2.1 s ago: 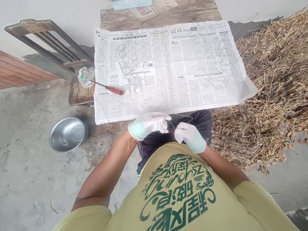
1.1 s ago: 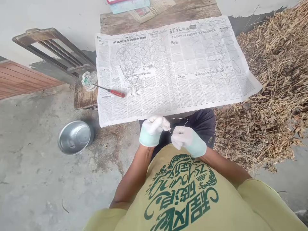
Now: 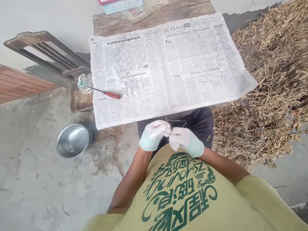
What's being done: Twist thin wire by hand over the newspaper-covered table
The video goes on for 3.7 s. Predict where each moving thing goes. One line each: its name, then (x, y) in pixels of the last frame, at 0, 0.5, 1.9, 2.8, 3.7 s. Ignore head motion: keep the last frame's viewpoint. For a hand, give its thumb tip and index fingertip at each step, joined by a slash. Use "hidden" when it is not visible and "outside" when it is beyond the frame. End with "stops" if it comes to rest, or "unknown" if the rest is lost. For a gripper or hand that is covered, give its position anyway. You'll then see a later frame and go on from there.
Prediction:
right hand: (171, 140)/(175, 144) (170, 135)/(178, 139) (181, 130)/(181, 135) (182, 127)/(179, 131) (186, 126)/(183, 130)

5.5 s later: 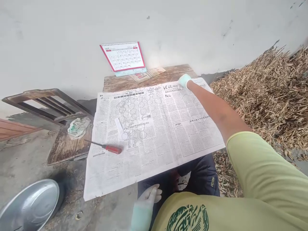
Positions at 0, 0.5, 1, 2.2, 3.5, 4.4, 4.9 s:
thin metal wire piece: hidden hidden (156, 90) (172, 164) (178, 179) (174, 165) (173, 160)
left hand: (157, 185)/(158, 186) (155, 182)/(157, 184) (157, 183)/(157, 185) (162, 164)/(162, 159) (170, 168)/(172, 163) (165, 168)/(170, 176) (161, 169)/(166, 165)

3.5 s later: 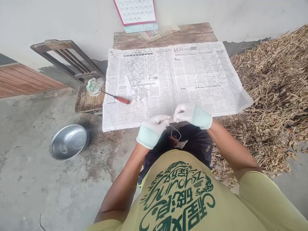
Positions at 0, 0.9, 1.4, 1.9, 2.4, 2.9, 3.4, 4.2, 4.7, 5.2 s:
thin metal wire piece: (174, 130) (173, 120) (173, 117) (172, 116) (168, 117) (168, 116) (167, 117) (166, 121) (169, 122) (172, 120)
left hand: (168, 121)/(171, 118) (165, 121)/(168, 128) (161, 121)/(166, 121) (164, 120)/(169, 117) (160, 117)/(165, 115) (156, 114)/(158, 111) (160, 115)/(166, 119) (159, 115)/(163, 115) (165, 116)/(164, 116) (163, 117)/(162, 117)
right hand: (177, 118)/(177, 121) (180, 119)/(178, 125) (185, 102)/(177, 103) (177, 114)/(178, 119) (176, 118)/(170, 118) (178, 116)/(173, 109) (176, 120)/(171, 119) (171, 124)/(169, 126) (173, 124)/(169, 126) (177, 120)/(177, 123)

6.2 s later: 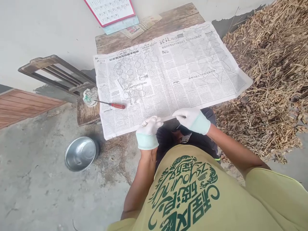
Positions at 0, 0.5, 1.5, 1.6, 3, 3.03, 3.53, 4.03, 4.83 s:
thin metal wire piece: (171, 118) (171, 119) (178, 127) (178, 126) stops
left hand: (156, 116)/(155, 119) (157, 116)/(157, 119) (166, 121)/(165, 123) (167, 121)/(165, 122) (178, 123)/(175, 126) (177, 123)/(175, 126) (177, 124)/(177, 127) (182, 129)/(179, 131) (180, 125)/(177, 129)
right hand: (178, 116)/(171, 118) (179, 116)/(173, 120) (187, 127)/(190, 132) (186, 125)/(189, 132) (185, 123)/(178, 120) (185, 123)/(178, 119) (183, 122)/(175, 119) (184, 120)/(183, 127) (185, 117)/(178, 117)

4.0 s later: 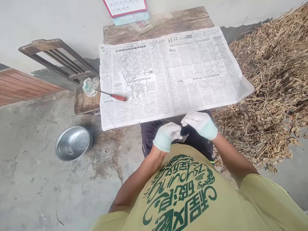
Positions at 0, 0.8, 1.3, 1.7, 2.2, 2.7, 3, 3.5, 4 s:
thin metal wire piece: (178, 124) (178, 122) (176, 124) (182, 128) (183, 128) (181, 123) (182, 122) (181, 123) (180, 124)
left hand: (182, 127)/(178, 130) (180, 123)/(176, 127) (182, 127)/(178, 130) (187, 133)/(182, 135) (189, 130)/(185, 133) (183, 125)/(182, 129) (178, 127)/(175, 119) (176, 125)/(178, 127) (182, 127)/(182, 132)
right hand: (185, 119)/(182, 126) (186, 116)/(179, 115) (184, 118)/(179, 122) (185, 117)/(186, 126) (185, 114)/(182, 120) (188, 119)/(184, 121) (189, 117)/(185, 117) (187, 118)/(182, 117) (187, 118)/(182, 115)

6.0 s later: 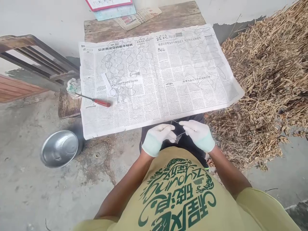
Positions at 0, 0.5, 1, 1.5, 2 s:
left hand: (172, 126)/(174, 128) (166, 129)/(170, 130) (166, 128)/(170, 129) (167, 128)/(171, 129) (171, 132)/(176, 134)

